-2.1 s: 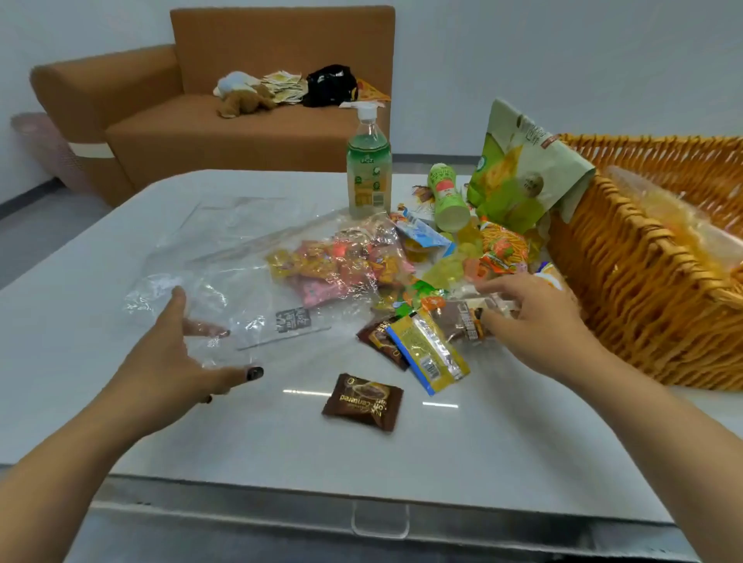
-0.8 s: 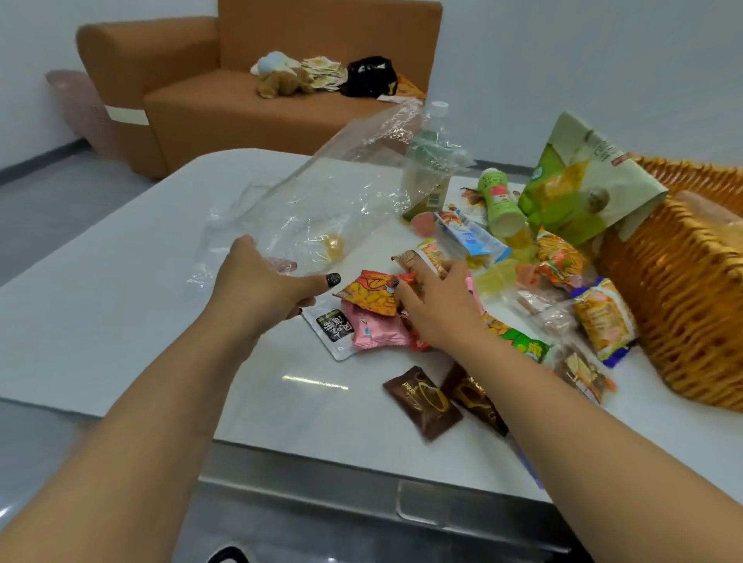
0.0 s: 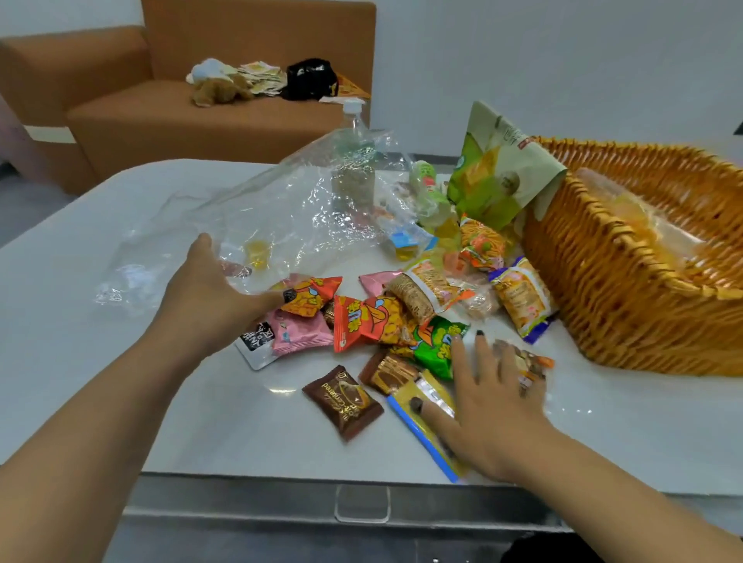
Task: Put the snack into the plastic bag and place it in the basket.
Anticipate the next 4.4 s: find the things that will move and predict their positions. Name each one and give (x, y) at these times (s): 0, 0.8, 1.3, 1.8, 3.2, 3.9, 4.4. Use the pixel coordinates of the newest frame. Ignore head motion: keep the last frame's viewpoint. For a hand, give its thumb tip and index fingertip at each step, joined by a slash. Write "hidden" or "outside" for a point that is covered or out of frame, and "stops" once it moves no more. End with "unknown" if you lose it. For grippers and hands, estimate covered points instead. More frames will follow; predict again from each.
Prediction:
clear plastic zip bag: (313, 209) (342, 240) (339, 280) (377, 314) (404, 331) (319, 275) (348, 282)
yellow and purple snack packet: (522, 297) (515, 280) (525, 280) (483, 320) (325, 366) (251, 327) (280, 324)
orange snack packet: (426, 290) (426, 290) (426, 290) hidden hidden (413, 275) (496, 253)
yellow sachet with blue edge: (427, 420) (436, 398) stops
brown snack in clear wrapper: (525, 366) (497, 362) stops
left hand: (289, 292)/(214, 227) (293, 320)/(238, 232) (283, 384)/(215, 269) (312, 414)/(257, 285) (285, 295)/(296, 289) (183, 274)/(191, 268) (215, 256)/(216, 243)
right hand: (418, 393)/(456, 332) (499, 292)/(519, 267) (538, 257)/(500, 262) (487, 327)/(464, 284) (408, 299)/(396, 273) (405, 305)/(392, 267) (496, 238)/(484, 244)

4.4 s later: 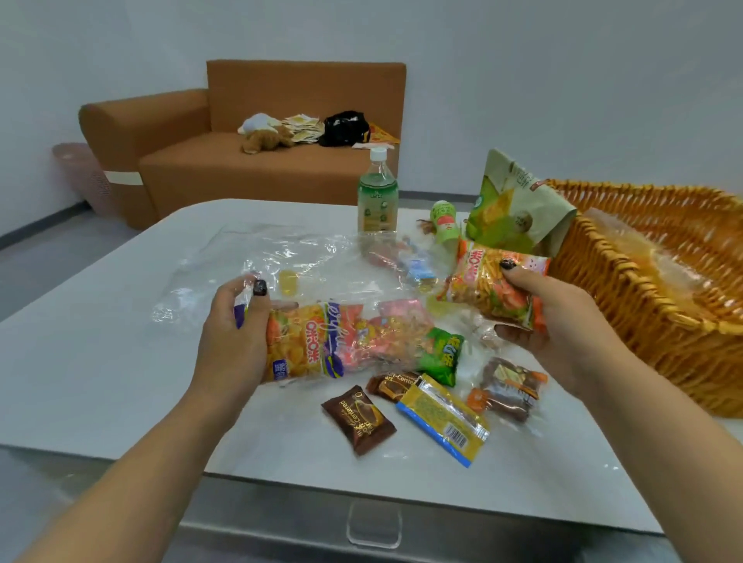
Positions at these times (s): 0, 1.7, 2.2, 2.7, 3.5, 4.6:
clear plastic zip bag: (366, 308) (457, 377) (443, 408) (341, 299) (358, 318) (378, 329)
yellow and purple snack packet: (304, 341) (376, 403) (367, 454) (282, 364) (298, 374) (306, 390)
orange snack packet: (497, 284) hidden (378, 363) (270, 292) (290, 300) (298, 313)
orange snack packet: (499, 277) (499, 277) (499, 277) (498, 288) (496, 307) (508, 324)
left hand: (255, 281)/(256, 271) (358, 334)/(362, 304) (361, 335)/(366, 318) (250, 269)/(258, 281) (268, 271)/(276, 289) (272, 283)/(285, 296)

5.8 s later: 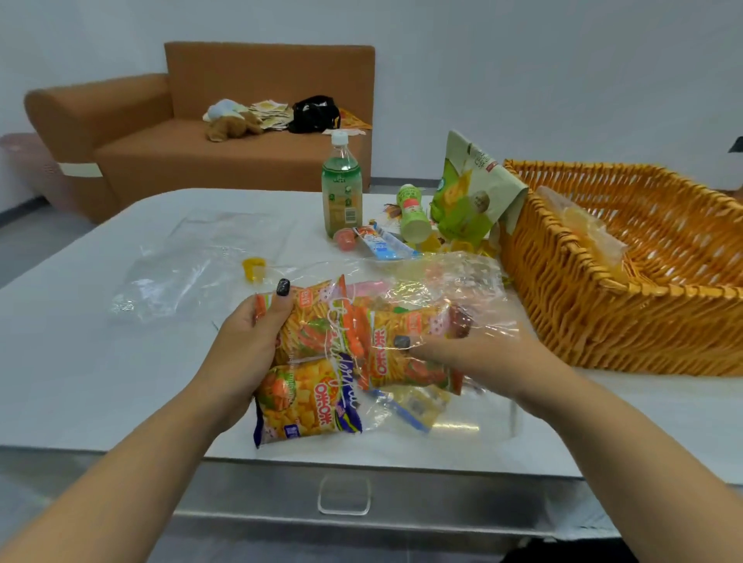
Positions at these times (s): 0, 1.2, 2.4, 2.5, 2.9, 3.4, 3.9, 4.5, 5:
clear plastic zip bag: (389, 348) (377, 406) (259, 225) (249, 221) (281, 245) (298, 286) (333, 319) (349, 320) (342, 327)
yellow and purple snack packet: (306, 399) (306, 454) (247, 323) (240, 320) (261, 330) (263, 352) (282, 373) (288, 377) (279, 376)
orange snack packet: (308, 322) (329, 369) (193, 272) (186, 264) (213, 279) (225, 285) (255, 302) (264, 304) (258, 302)
orange snack packet: (409, 346) (357, 399) (257, 253) (250, 247) (264, 261) (273, 285) (320, 314) (336, 315) (282, 283)
green snack packet: (395, 327) (395, 327) (395, 327) (395, 327) (395, 327) (387, 325) (427, 336) (399, 330) (365, 360)
yellow sachet with blue edge: (412, 406) hidden (375, 372) (388, 343) (444, 371) stops
left hand: (287, 287)/(300, 295) (303, 339)/(324, 341) (185, 270)/(235, 263) (174, 269)/(233, 263) (197, 267)/(243, 263) (225, 270)/(255, 275) (256, 289)/(280, 293) (266, 299)/(293, 297) (265, 296)/(282, 291)
right hand: (402, 343)/(416, 317) (338, 380)/(337, 386) (380, 379)/(365, 348) (388, 349)/(381, 325) (398, 310)/(414, 283) (382, 316)/(392, 281) (439, 318)/(441, 316) (416, 317)/(410, 294) (372, 355)/(362, 326)

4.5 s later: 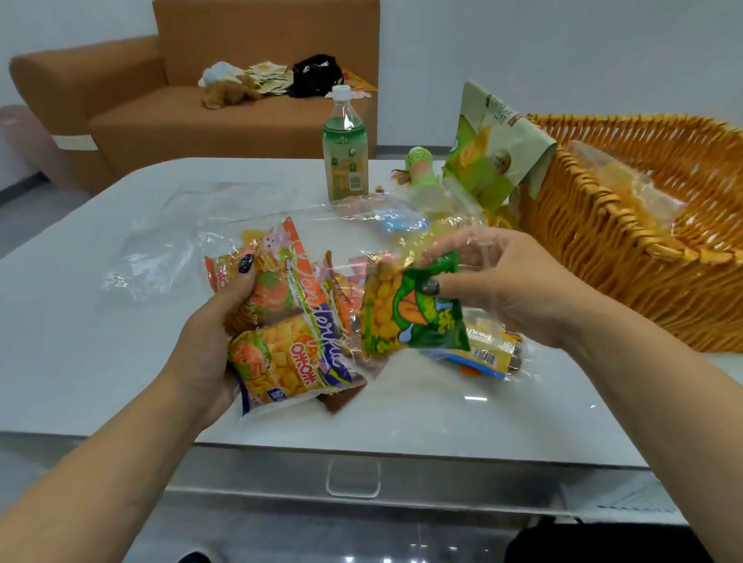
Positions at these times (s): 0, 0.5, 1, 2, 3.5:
clear plastic zip bag: (354, 296) (347, 304) (264, 215) (247, 248) (360, 329)
yellow and purple snack packet: (288, 360) (277, 359) (216, 313) (197, 341) (295, 388)
orange snack packet: (258, 279) (251, 277) (156, 237) (146, 259) (275, 293)
orange snack packet: (337, 290) (281, 255) (227, 220) (235, 255) hidden
green snack packet: (412, 308) (373, 343) (291, 232) (263, 289) (379, 372)
red snack packet: (348, 288) (348, 288) (348, 288) (401, 193) (364, 286)
left hand: (259, 273)/(290, 270) (258, 269)/(279, 264) (138, 236)/(189, 225) (128, 253)/(179, 241) (302, 294)/(319, 290)
right hand: (431, 292)/(424, 265) (381, 335)/(369, 302) (403, 217)/(403, 205) (425, 193)/(426, 180) (373, 281)/(391, 287)

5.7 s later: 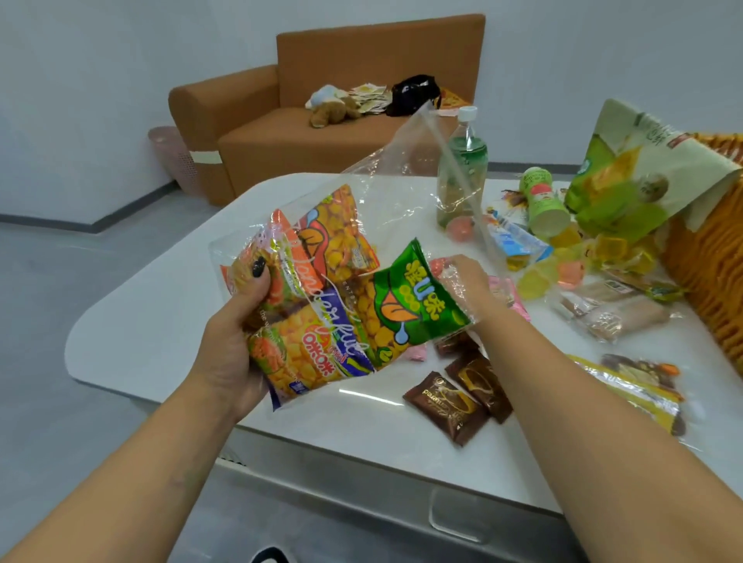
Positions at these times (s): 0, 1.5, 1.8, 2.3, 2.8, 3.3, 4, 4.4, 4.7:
clear plastic zip bag: (354, 261) (541, 342) (533, 348) (569, 375) (535, 302) (557, 304) (516, 264) (505, 290) (570, 365)
yellow and purple snack packet: (308, 351) (461, 389) (453, 395) (474, 414) (483, 371) (496, 377) (490, 393) (486, 404) (497, 448)
orange snack packet: (267, 273) (450, 298) (447, 302) (474, 319) (444, 287) (460, 300) (515, 333) (557, 358) (588, 439)
green snack packet: (406, 304) (579, 402) (570, 415) (600, 451) (609, 330) (606, 311) (522, 285) (472, 258) (532, 306)
red snack packet: (334, 238) (538, 301) (531, 311) (553, 325) (494, 237) (498, 249) (576, 325) (633, 380) (684, 430)
red snack packet: (447, 273) (639, 322) (609, 321) (607, 358) (561, 255) (563, 246) (571, 248) (576, 249) (650, 329)
left hand: (272, 269)/(307, 268) (480, 314)/(473, 299) (480, 323)/(468, 307) (520, 348)/(492, 318) (439, 285)/(478, 282) (468, 294)/(477, 293) (562, 344)/(481, 231) (505, 316)/(509, 272) (553, 375)/(572, 335)
right hand: (442, 272)/(438, 277) (644, 311)/(638, 298) (622, 332)/(618, 314) (610, 371)/(666, 384) (725, 240)/(658, 252) (637, 254)/(611, 251) (600, 228)/(537, 188) (677, 227)/(714, 166) (622, 268)/(589, 257)

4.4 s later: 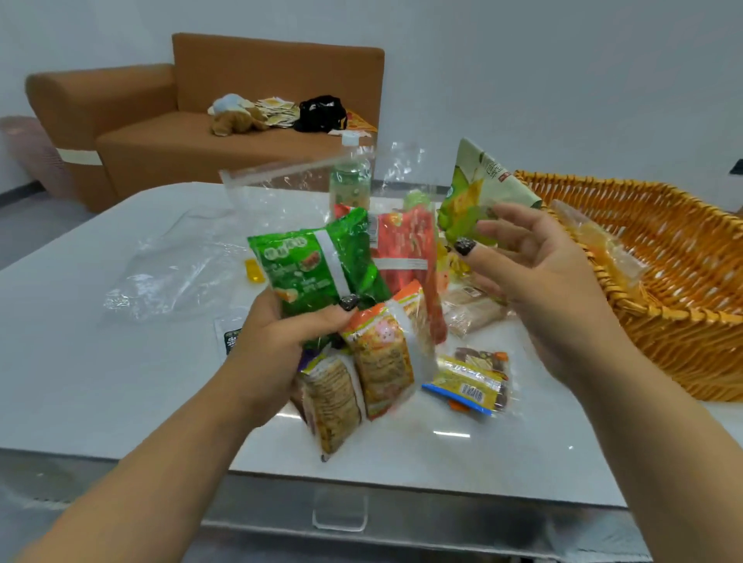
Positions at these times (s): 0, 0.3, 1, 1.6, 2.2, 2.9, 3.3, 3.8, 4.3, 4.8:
clear plastic zip bag: (348, 296) (403, 357) (437, 347) (446, 363) (453, 369) (426, 343) (425, 361) (433, 370) (429, 379) (426, 369)
yellow and purple snack packet: (331, 397) (342, 435) (385, 412) (388, 424) (384, 423) (378, 421) (366, 432) (373, 427) (373, 438) (365, 429)
orange snack packet: (389, 352) (414, 417) (439, 409) (441, 424) (456, 443) (434, 405) (426, 424) (433, 426) (432, 431) (426, 423)
green snack packet: (319, 269) (368, 309) (413, 320) (419, 350) (435, 374) (387, 323) (392, 337) (404, 343) (402, 350) (396, 345)
red snack packet: (445, 364) (476, 399) hidden hidden hidden (501, 398) (489, 426) (497, 426) (494, 426) (485, 421)
red snack packet: (401, 261) (456, 323) (492, 357) (492, 384) (508, 392) (464, 325) (463, 348) (481, 352) (475, 354) (471, 349)
left hand: (345, 319)/(354, 281) (381, 366)/(402, 332) (449, 351)/(432, 310) (459, 383)/(450, 325) (462, 411)/(469, 333) (410, 341)/(413, 310) (374, 304)/(388, 278) (361, 304)/(402, 296) (358, 324)/(393, 299) (360, 313)/(379, 281)
right hand: (459, 245)/(489, 200) (437, 276)/(427, 268) (449, 260)/(434, 253) (443, 299)/(411, 308) (452, 336)/(421, 330) (529, 303)/(509, 232) (480, 320)/(458, 312) (519, 309)/(500, 284) (511, 308)/(490, 293) (515, 293)/(493, 289)

